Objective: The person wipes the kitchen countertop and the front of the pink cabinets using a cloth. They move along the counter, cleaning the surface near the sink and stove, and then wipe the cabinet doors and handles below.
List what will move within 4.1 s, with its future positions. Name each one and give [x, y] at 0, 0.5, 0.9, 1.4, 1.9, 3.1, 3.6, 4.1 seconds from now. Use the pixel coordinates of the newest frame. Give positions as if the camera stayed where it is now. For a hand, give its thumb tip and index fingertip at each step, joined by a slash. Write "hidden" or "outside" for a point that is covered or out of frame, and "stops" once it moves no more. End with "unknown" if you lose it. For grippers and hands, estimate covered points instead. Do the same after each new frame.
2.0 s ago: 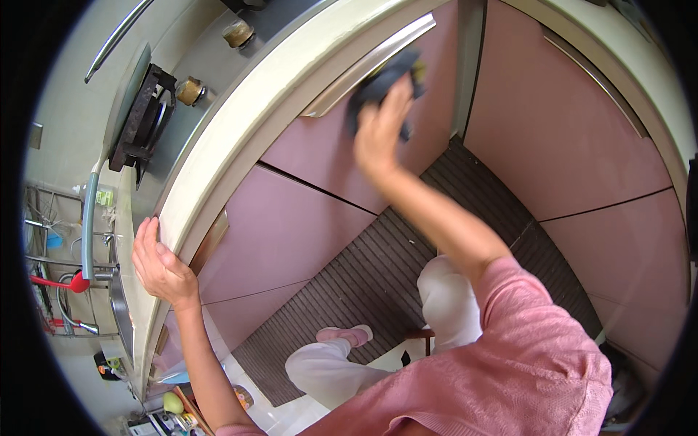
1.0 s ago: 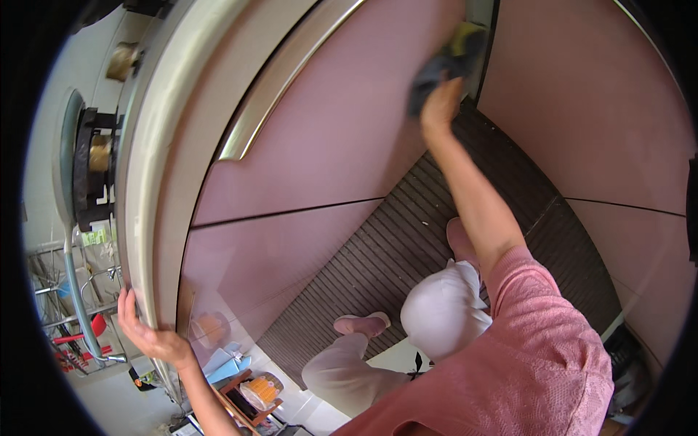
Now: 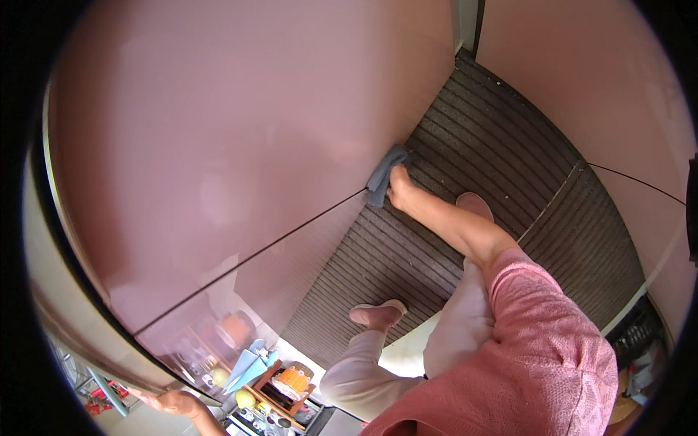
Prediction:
dark gray and green cleaning cloth: [385, 174] [314, 168] [378, 185] [181, 285] [174, 291] [217, 329] [221, 356] [226, 344]
left hand: [141, 394]/[125, 377] [141, 390]/[124, 364] [145, 393]/[128, 363] [140, 370]/[128, 351] [137, 361]/[126, 348] [323, 330]/[315, 323] [303, 332]/[296, 324] [294, 338]/[287, 333]
right hand: [398, 148]/[383, 152] [335, 168]/[338, 136] [384, 163]/[378, 164] [186, 295]/[176, 288] [180, 297]/[172, 290] [209, 327]/[204, 323] [217, 355]/[223, 359] [238, 341]/[234, 348]

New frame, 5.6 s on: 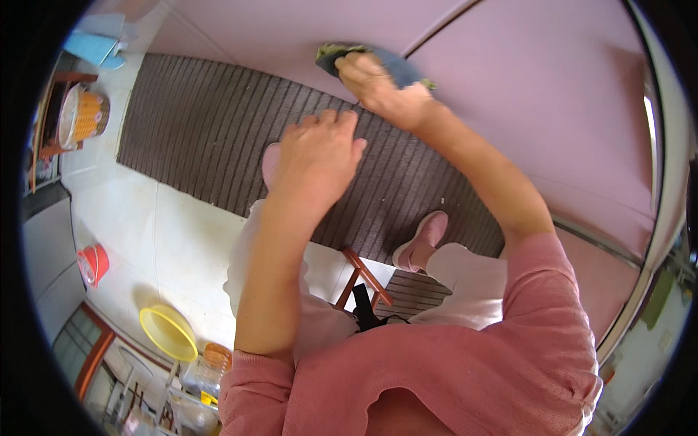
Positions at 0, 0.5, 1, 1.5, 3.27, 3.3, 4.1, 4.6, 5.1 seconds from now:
dark gray and green cleaning cloth: [376, 65] [489, 166] [424, 152] [361, 99] outside outside outside [318, 70] [326, 82]
left hand: [358, 144]/[349, 120] [357, 167]/[347, 156] [373, 122]/[368, 129] [365, 83]/[357, 77] outside outside outside [283, 63]/[301, 61] [293, 73]/[318, 63]
right hand: [378, 84]/[368, 66] [477, 178]/[470, 170] [458, 160]/[443, 115] [381, 131]/[393, 78] unknown

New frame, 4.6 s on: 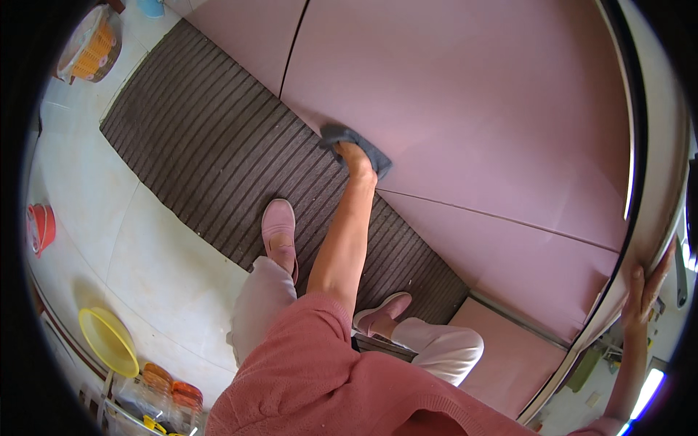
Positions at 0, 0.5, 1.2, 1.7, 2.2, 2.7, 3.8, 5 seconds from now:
dark gray and green cleaning cloth: [356, 146] [358, 160] [323, 96] [325, 108] [303, 104] [396, 181] [451, 111] [472, 64]
left hand: [329, 127]/[338, 126] [333, 141]/[353, 135] [309, 86]/[310, 79] [315, 91]/[312, 90] [282, 91]/[299, 87] [376, 165]/[396, 157] [491, 139]/[440, 84] [529, 111]/[471, 28]
right hand: [642, 273]/[670, 242] [649, 281]/[676, 255] [646, 266]/[673, 237] [647, 264]/[672, 236] [650, 282]/[677, 257] [649, 263]/[675, 233] [637, 251]/[667, 208] [635, 257]/[664, 210]

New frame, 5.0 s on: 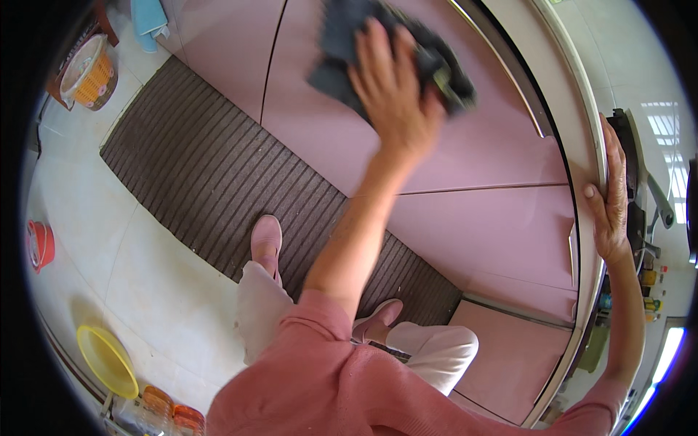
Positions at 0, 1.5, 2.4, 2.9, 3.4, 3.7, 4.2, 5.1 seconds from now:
dark gray and green cleaning cloth: [387, 60] [375, 186] [315, 130] [484, 148] [507, 129] [431, 43] [411, 128] outside
left hand: [437, 82]/[383, 35] [374, 179]/[355, 174] [300, 111]/[311, 104] [490, 160]/[500, 133] [516, 113]/[484, 86] [453, 23]/[411, 11] [419, 77]/[398, 64] [361, 18]/outside
right hand: [588, 182]/[599, 127] [621, 205]/[636, 164] [593, 195]/[605, 139] [585, 181]/[595, 123] [579, 181]/[594, 124] [581, 176]/[594, 123] [582, 173]/[595, 123] [590, 183]/[595, 124]

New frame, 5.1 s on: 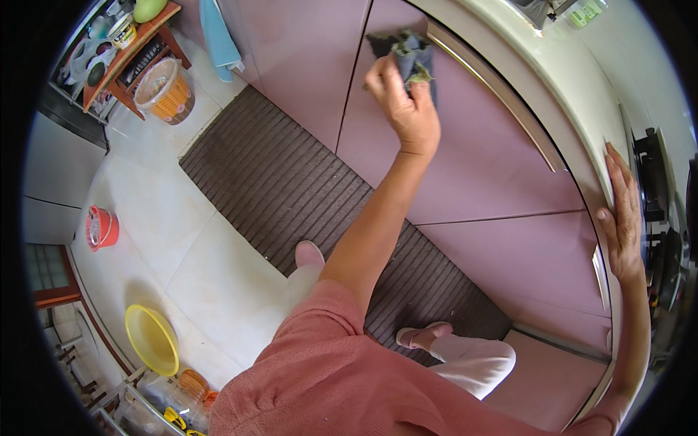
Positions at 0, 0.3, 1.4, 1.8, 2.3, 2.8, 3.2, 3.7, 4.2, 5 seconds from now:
dark gray and green cleaning cloth: [406, 61] [345, 135] [398, 135] [449, 275] [449, 305] [446, 320] [437, 290] [462, 303] [476, 300] [463, 311]
small wooden folding stool: [373, 346] [373, 346] [373, 346] [373, 346] [373, 346] [386, 351] [380, 342] [358, 321] [364, 328] [340, 294]
left hand: [415, 77]/[395, 56] [336, 124]/[329, 126] [405, 132]/[384, 125] [456, 248]/[451, 250] [449, 301]/[448, 276] [377, 341]/[370, 334] [349, 349]/[343, 350] [327, 324]/[328, 325] [310, 345]/[314, 341] [295, 291]/[302, 291]
right hand: [601, 208]/[606, 154] [608, 219]/[617, 167] [601, 217]/[610, 160] [591, 216]/[604, 157] [447, 333]/[444, 305] [450, 311]/[444, 301] [439, 297]/[437, 287] [468, 306]/[462, 298] [470, 311]/[465, 309] [463, 316]/[462, 309]

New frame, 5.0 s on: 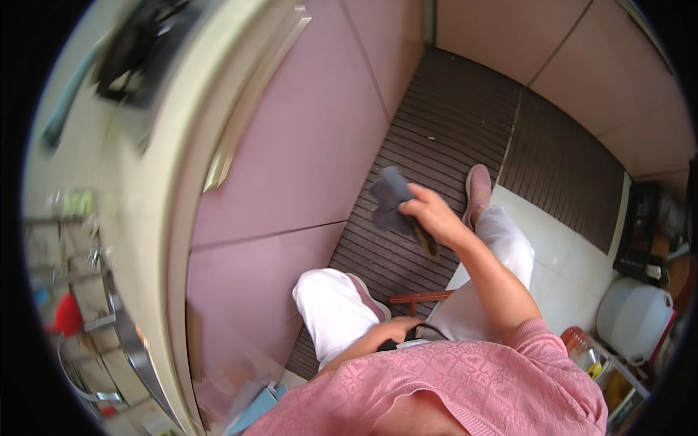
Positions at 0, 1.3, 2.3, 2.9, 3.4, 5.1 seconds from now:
dark gray and green cleaning cloth: [397, 207] [146, 205] [110, 174] [141, 255] [119, 186] [155, 183]
small wooden folding stool: [418, 300] [408, 317] stops
left hand: [418, 341]/[423, 326] [133, 208]/[124, 181] [107, 178]/[109, 177] [136, 272]/[129, 251] [115, 195]/[113, 189] [148, 195]/[143, 162]
right hand: [403, 209]/[396, 205] [475, 260]/[474, 248] [477, 233]/[476, 231] [486, 242]/[486, 241] [487, 239]/[488, 238] [462, 247]/[463, 245]

